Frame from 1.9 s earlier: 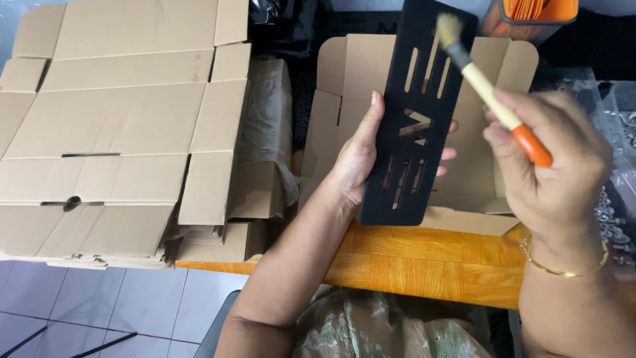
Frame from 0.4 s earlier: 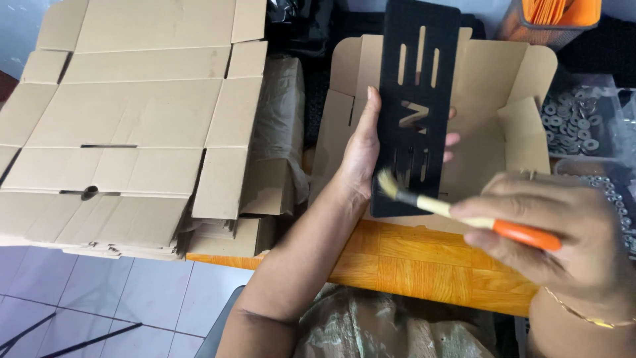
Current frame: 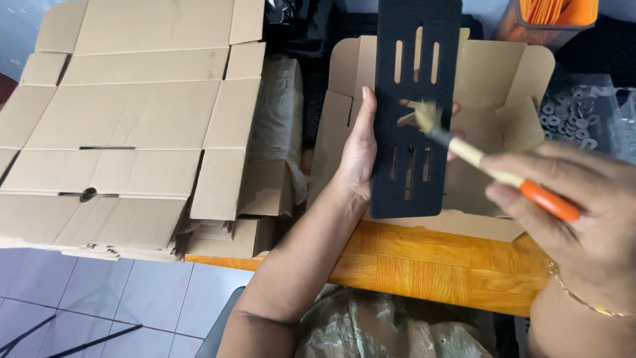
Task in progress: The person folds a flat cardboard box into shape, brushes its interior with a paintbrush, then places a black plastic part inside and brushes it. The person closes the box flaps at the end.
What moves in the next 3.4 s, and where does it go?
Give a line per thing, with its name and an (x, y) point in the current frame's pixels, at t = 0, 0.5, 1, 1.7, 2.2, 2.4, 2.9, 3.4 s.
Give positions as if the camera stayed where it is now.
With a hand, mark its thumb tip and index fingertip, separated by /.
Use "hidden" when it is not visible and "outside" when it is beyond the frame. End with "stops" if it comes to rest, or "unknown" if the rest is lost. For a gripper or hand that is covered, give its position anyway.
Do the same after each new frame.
black slotted plate with N cutout: (413, 107) (401, 103) (396, 106) (406, 106) (427, 115) (437, 118) (448, 124) (451, 135)
paintbrush with orange-tipped handle: (492, 165) (493, 203) (504, 208) (514, 183) (563, 129) (547, 147) outside (581, 108)
left hand: (365, 87)/(443, 92) (348, 86)/(432, 86) (346, 87)/(424, 84) (356, 88)/(437, 90) (379, 91)/(448, 103) (389, 94)/(460, 102) (402, 102)/(469, 117) (415, 108)/(476, 132)
right hand: (504, 198)/(496, 166) (493, 225)/(484, 195) (512, 227)/(484, 198) (530, 189)/(510, 172) (590, 151)/(565, 136) (571, 157)/(548, 134) outside (631, 121)/(601, 89)

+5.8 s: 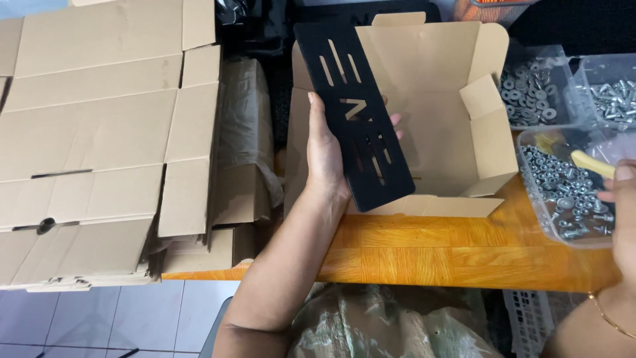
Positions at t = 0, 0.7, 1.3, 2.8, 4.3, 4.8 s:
black slotted plate with N cutout: (354, 111) (365, 115) (384, 118) (394, 169) (397, 156) (397, 158)
paintbrush with orange-tipped handle: (608, 171) (599, 191) (593, 184) stops
left hand: (311, 95)/(370, 88) (316, 96)/(387, 90) (375, 127)/(399, 98) (377, 217)/(394, 215) (369, 200)/(343, 160) (372, 201)/(340, 136)
right hand: (622, 172)/(615, 168) (592, 200)/(605, 189) (398, 209)/(411, 114) (446, 207)/(402, 151) (449, 190)/(439, 138) (449, 194)/(428, 131)

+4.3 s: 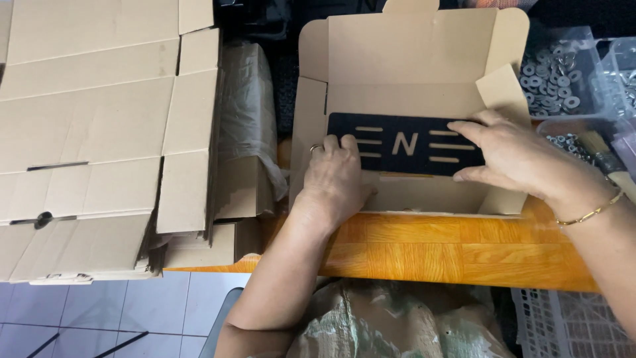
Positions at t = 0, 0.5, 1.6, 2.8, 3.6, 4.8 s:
black slotted plate with N cutout: (405, 144) (405, 147) (405, 150) (408, 147) (412, 148) (412, 113)
left hand: (374, 191)/(348, 148) (377, 192)/(345, 123) (387, 198)/(358, 115) (386, 182)/(362, 119) (386, 142)/(367, 169) (372, 176)/(357, 141)
right hand: (460, 181)/(451, 126) (460, 185)/(439, 118) (466, 186)/(439, 123) (463, 181)/(453, 126) (491, 220)/(478, 198) (517, 140)/(519, 110)

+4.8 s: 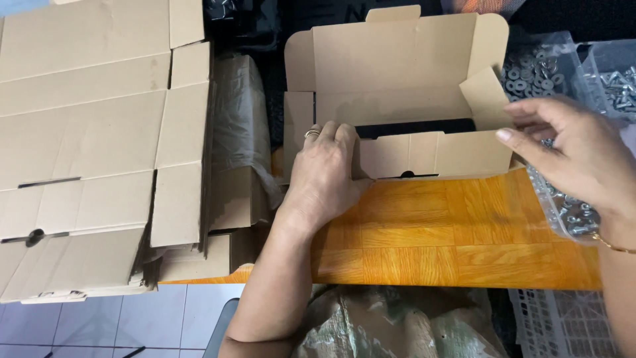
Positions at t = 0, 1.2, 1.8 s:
left hand: (365, 183)/(349, 148) (370, 181)/(344, 144) (324, 191)/(318, 141)
right hand: (504, 144)/(505, 115) (527, 164)/(512, 153) (508, 147)/(505, 153)

